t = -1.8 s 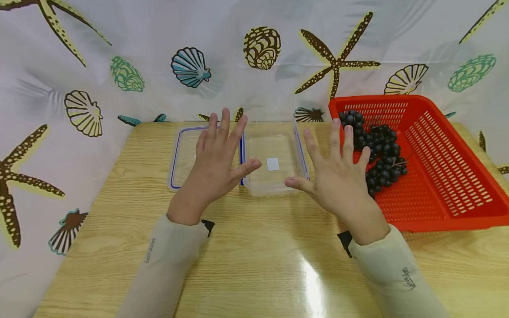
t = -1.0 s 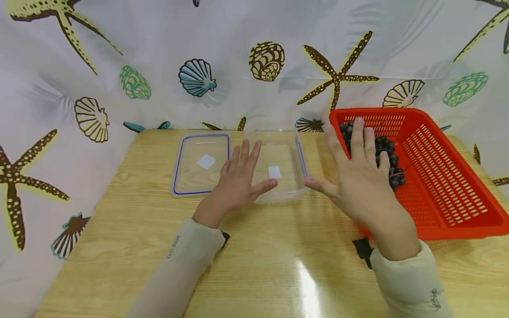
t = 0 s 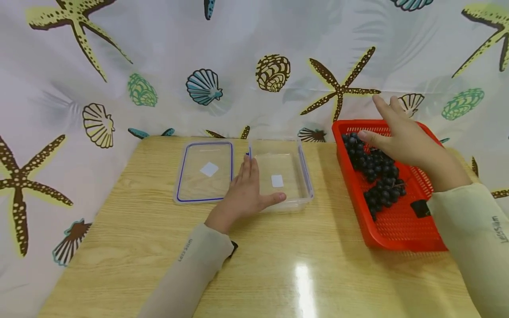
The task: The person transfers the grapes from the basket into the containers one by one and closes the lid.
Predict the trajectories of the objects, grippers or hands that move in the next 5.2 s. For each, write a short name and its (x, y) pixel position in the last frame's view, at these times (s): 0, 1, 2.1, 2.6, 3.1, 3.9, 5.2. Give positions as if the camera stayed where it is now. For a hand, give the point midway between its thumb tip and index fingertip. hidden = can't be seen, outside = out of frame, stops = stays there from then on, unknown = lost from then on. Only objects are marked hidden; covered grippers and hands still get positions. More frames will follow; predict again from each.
right hand: (341, 118) (325, 147) (331, 150) (331, 147) (335, 133) (326, 140) (327, 133)

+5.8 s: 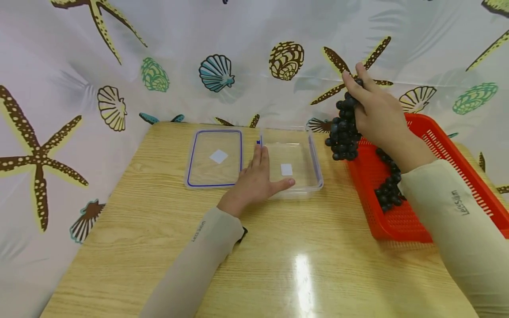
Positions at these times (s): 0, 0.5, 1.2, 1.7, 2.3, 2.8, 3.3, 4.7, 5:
bunch of dark grapes: (344, 129) (297, 144) (279, 164) (280, 163) (282, 163) (282, 161) (279, 156) stops
right hand: (327, 94) (287, 106) (258, 138) (265, 142) (261, 142) (269, 144) (264, 149) stops

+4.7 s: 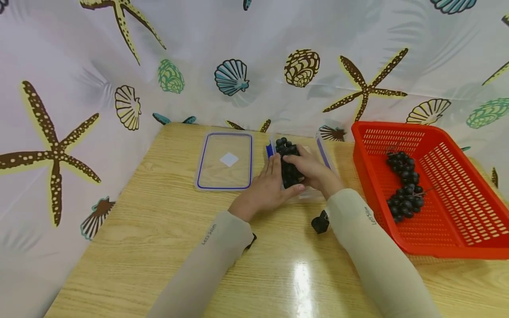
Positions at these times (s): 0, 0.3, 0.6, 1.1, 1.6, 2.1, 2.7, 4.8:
right hand: (273, 151) (276, 151) (277, 155) (276, 157) (277, 156) (276, 155) (286, 131) (366, 167)

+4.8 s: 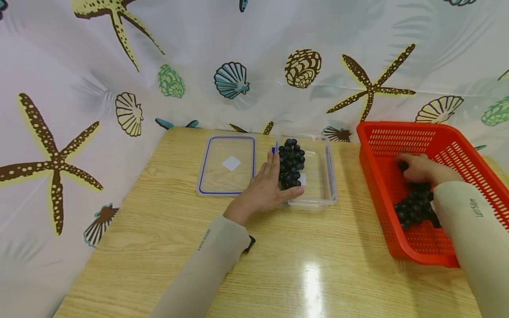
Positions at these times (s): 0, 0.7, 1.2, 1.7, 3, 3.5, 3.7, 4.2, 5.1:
bunch of dark grapes: (407, 170) (409, 166) (411, 164) (412, 159) (353, 143) (319, 159) (316, 165) (311, 173) (310, 171)

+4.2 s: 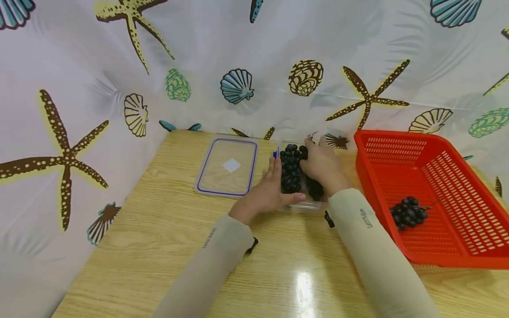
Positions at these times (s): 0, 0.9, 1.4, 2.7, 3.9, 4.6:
right hand: (287, 151) (285, 165) (291, 149) (300, 139) (357, 162) (365, 204)

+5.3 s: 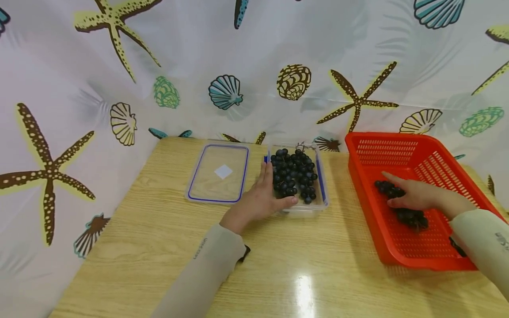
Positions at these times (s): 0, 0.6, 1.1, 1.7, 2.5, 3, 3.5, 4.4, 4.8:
bunch of dark grapes: (400, 204) (399, 209) (395, 197) (394, 174) (341, 155) (287, 162) (290, 178) (292, 173) (293, 177)
right hand: (359, 187) (355, 201) (361, 195) (360, 174) (315, 160) (277, 167) (276, 182) (289, 175) (287, 198)

